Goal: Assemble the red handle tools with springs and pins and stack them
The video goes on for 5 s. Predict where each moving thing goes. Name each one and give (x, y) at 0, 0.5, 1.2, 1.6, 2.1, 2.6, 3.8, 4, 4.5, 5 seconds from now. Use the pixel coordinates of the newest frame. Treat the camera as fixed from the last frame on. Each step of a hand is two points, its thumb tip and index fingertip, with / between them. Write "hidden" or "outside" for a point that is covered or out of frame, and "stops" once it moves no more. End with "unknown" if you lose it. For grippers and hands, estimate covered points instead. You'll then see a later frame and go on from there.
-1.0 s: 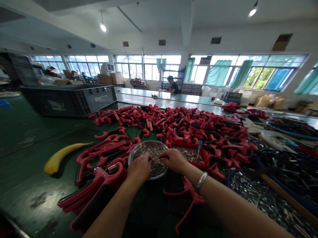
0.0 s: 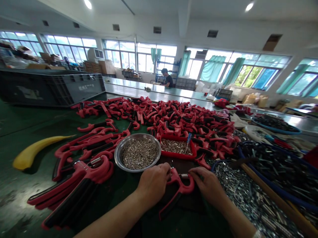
left hand: (169, 173)/(169, 174) (169, 174)/(169, 176) (183, 173)/(178, 178) (180, 169)/(177, 175) (172, 168)/(169, 169) (170, 168)/(165, 168) (177, 178)/(189, 165) (178, 178)/(188, 164) (179, 180)/(190, 167) (179, 177)/(185, 159)
right hand: (191, 172)/(188, 173) (193, 174)/(188, 177) (181, 179)/(180, 179) (187, 176)/(185, 178) (187, 183)/(180, 180) (188, 187)/(178, 182) (193, 198)/(184, 184) stops

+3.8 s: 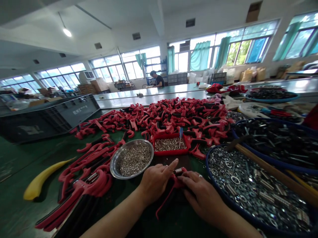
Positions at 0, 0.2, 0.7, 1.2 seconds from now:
left hand: (170, 174)/(177, 160) (170, 174)/(176, 159) (171, 176)/(177, 161) (171, 173)/(173, 154)

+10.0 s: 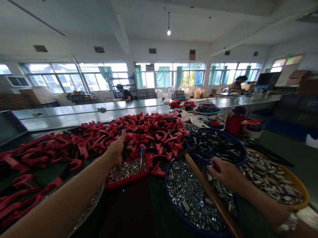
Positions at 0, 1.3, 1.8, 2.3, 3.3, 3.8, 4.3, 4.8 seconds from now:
red handle with black grip: (124, 147) (173, 192) (157, 237) outside outside outside outside outside
steel coil spring: hidden (204, 194) (177, 204) (166, 207) (147, 224) (143, 209) (152, 215) (148, 212)
left hand: (127, 131)/(130, 138) (183, 188)/(181, 187) (168, 209)/(165, 209) unknown
right hand: (208, 165)/(212, 168) (206, 191)/(201, 185) (177, 200)/(176, 201) (164, 206)/(164, 200) (141, 216)/(150, 214) outside/(151, 225) outside outside

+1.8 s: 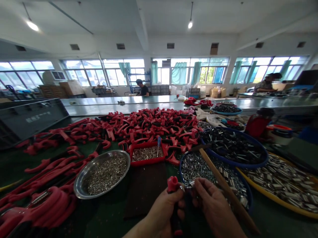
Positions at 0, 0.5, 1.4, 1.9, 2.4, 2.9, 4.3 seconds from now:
red handle with black grip: (174, 204) (172, 208) (165, 218) (165, 212) (166, 211) (162, 215) (165, 210)
steel coil spring: (193, 184) (186, 180) (170, 189) (164, 182) (171, 188) (168, 184) (167, 187)
right hand: (194, 180)/(192, 182) (185, 178)/(184, 176) (167, 182)/(171, 185) (174, 204)/(171, 193) (178, 209)/(169, 202) (176, 207)/(171, 199) (173, 202)/(167, 198)

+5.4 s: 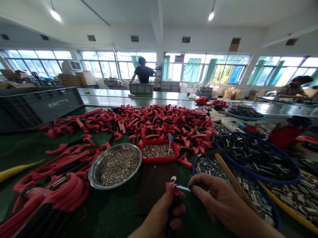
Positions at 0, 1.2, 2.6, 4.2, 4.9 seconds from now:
red handle with black grip: (171, 205) (172, 195) (166, 185) (155, 180) (161, 185)
steel coil spring: (173, 180) (170, 172) (164, 173) (174, 187) (174, 187)
silver adjusting bolt: (184, 188) (175, 190) hidden hidden hidden
left hand: (169, 182)/(181, 193) (173, 197)/(177, 195) (175, 182)/(174, 179) (156, 149)/(154, 148) (171, 177)/(169, 175)
right hand: (192, 188)/(187, 193) (177, 211)/(176, 195) (173, 191)/(170, 186) unknown

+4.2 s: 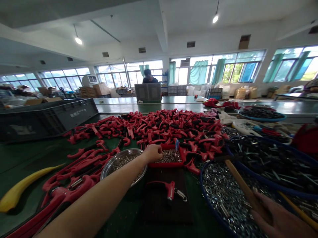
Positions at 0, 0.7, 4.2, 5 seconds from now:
red handle with black grip: (162, 186) (168, 192) hidden (171, 219)
wooden-handled hammer: hidden (247, 189) hidden (228, 180)
left hand: (162, 154)/(161, 153) (177, 183)/(175, 181) (121, 144)/(120, 142) (162, 185)/(170, 184)

